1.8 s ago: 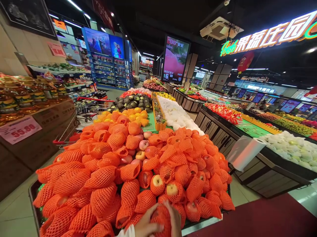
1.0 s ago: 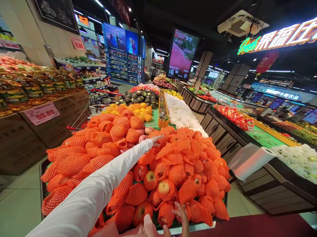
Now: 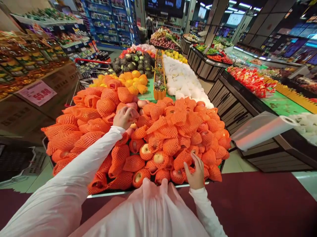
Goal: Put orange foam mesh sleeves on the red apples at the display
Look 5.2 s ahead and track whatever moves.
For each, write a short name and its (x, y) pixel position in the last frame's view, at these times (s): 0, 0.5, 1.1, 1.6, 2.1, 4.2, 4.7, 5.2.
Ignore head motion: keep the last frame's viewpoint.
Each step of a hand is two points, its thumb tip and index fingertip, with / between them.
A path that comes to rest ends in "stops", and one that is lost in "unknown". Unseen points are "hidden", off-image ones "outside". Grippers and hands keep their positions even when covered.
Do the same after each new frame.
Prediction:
red apple: (132, 115) (146, 166) (145, 165) (145, 165) hidden (127, 176) (128, 179) (125, 182)
orange foam mesh sleeve: (182, 160) (181, 163) (162, 183) (152, 172) (143, 166) (128, 174) (129, 177) (126, 180)
left hand: (133, 118)/(133, 109) (147, 173)/(148, 158) (151, 170)/(157, 165) (143, 171)/(146, 169) (134, 167)/(135, 164) (121, 167)/(132, 171) unknown
right hand: (186, 162)/(190, 154) (180, 162)/(188, 166) (168, 175)/(163, 173) (154, 164)/(154, 163) (152, 159)/(152, 157) (136, 168)/(139, 165) (137, 160)/(141, 162) (133, 173)/(134, 170)

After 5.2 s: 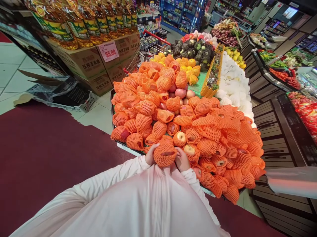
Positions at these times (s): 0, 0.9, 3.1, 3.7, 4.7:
left hand: (160, 142)/(168, 144) (164, 142)/(169, 143) (160, 148)/(164, 149) (161, 147)/(164, 149) (161, 145)/(163, 147)
right hand: (171, 152)/(170, 150) (176, 155)/(175, 146) (213, 99)/(221, 99) (190, 98)/(195, 89) (192, 108)/(194, 102)

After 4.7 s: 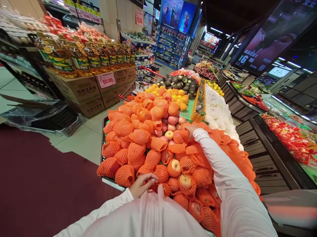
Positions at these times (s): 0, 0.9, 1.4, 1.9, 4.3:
red apple: hidden (173, 118) (174, 120) (175, 124) (168, 166)
left hand: (155, 179)/(157, 181) (167, 137)/(169, 136) (175, 123)/(176, 119) (174, 131)/(176, 121) (178, 188)/(177, 189)

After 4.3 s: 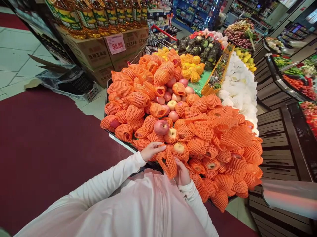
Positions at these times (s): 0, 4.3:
red apple: (161, 128) (204, 181)
orange foam mesh sleeve: (167, 161) (197, 176)
left hand: (167, 148)/(168, 150) (192, 159)/(186, 160)
right hand: (175, 160)/(172, 156) (202, 188)/(214, 174)

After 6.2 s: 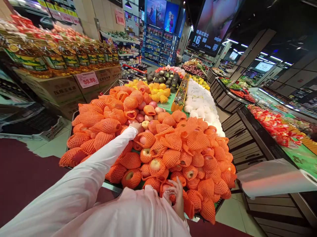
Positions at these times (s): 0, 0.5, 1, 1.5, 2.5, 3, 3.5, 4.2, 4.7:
red apple: (137, 128) (132, 123) (134, 148) (132, 149) (132, 149) (132, 149) (132, 149) (130, 152) (129, 158)
orange foam mesh sleeve: hidden hidden (203, 148) (160, 177) (144, 191) (118, 176) (113, 164) (130, 154) (128, 159)
left hand: (146, 129)/(144, 126) (135, 130)/(129, 117) (135, 156)/(134, 142) (156, 181)/(159, 167) (142, 175)/(141, 173) (124, 168)/(127, 167) (116, 150)/(117, 153) (129, 145)/(131, 146) (127, 146)/(131, 149)
right hand: (166, 191)/(178, 178) (198, 171)/(211, 164) (198, 148)/(209, 141) (160, 194)/(161, 185) (169, 181)/(159, 179) (134, 177)/(131, 176) (125, 155)/(126, 156) (139, 146)/(140, 148) (139, 149)/(141, 153)

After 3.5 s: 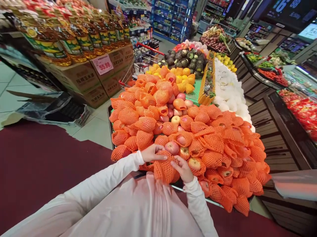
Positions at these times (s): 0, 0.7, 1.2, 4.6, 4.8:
red apple: (172, 148) (171, 152) (171, 158) hidden (174, 151)
orange foam mesh sleeve: (166, 167) (171, 153) (171, 158) hidden (174, 151)
red apple: (164, 118) (164, 118) (164, 118) (170, 114) (168, 113)
left hand: (169, 156)/(165, 156) (169, 144)/(169, 144) (168, 146)/(170, 148) (172, 118)/(173, 117) (171, 118)/(171, 114)
right hand: (175, 159)/(173, 158) (181, 148)/(180, 149) (180, 150)/(180, 152) unknown

